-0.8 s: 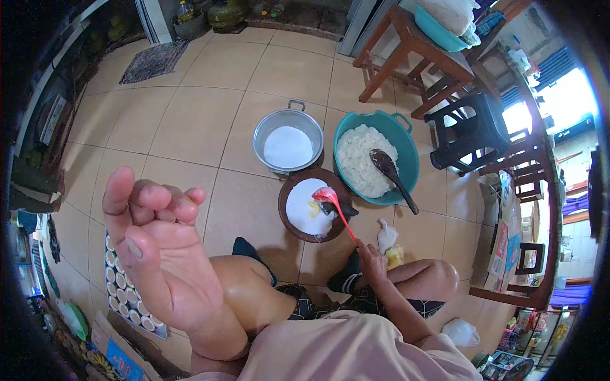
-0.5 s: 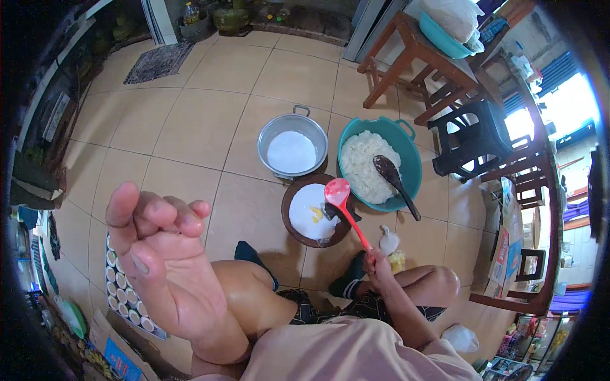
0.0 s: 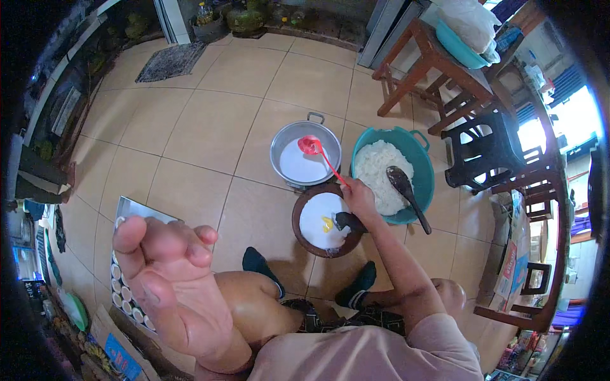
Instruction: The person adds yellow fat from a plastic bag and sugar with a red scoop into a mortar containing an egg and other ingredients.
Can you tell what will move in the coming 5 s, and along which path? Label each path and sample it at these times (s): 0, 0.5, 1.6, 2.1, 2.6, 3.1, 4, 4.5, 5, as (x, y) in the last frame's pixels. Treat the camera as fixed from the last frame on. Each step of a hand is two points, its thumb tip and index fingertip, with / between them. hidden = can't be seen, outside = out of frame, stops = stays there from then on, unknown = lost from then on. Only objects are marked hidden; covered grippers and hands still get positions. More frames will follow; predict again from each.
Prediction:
red plastic ladle: (320, 153) (308, 157) (313, 166) stops
dark stone pestle: (348, 221) (348, 221) (337, 217) (336, 223) (349, 237) (337, 235) (339, 227) (329, 234) (327, 221)
left hand: (151, 298)/(134, 208) (147, 288)/(132, 209) (146, 295)/(130, 208) (153, 295)/(136, 203) (135, 313)/(118, 221) (148, 303)/(131, 212) (160, 294)/(144, 204) (155, 303)/(137, 213) unknown
right hand: (344, 187)/(344, 178) (336, 191)/(337, 177) (338, 229)/(336, 211) (336, 233)/(335, 216) (355, 236)/(352, 235) (341, 236)/(338, 237) (338, 238)/(337, 222) (329, 243)/(332, 226) (328, 235)/(325, 218)

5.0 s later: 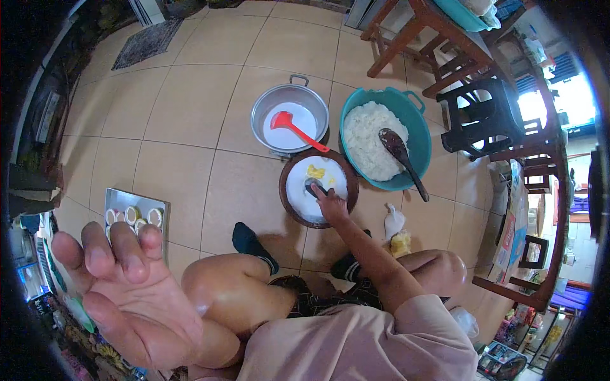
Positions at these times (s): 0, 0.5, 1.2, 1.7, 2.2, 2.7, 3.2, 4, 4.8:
dark stone pestle: (315, 190) (326, 195) (310, 182) (312, 190) (325, 198) (351, 200) (323, 201) (309, 202) (336, 178)
right hand: (319, 203)/(314, 186) (326, 205)/(328, 187) (309, 188)/(317, 172) (313, 203)/(315, 183) (324, 202)/(327, 192) (352, 204)/(357, 197) (329, 200)/(325, 204) (313, 218)/(307, 201) (338, 187)/(342, 170)

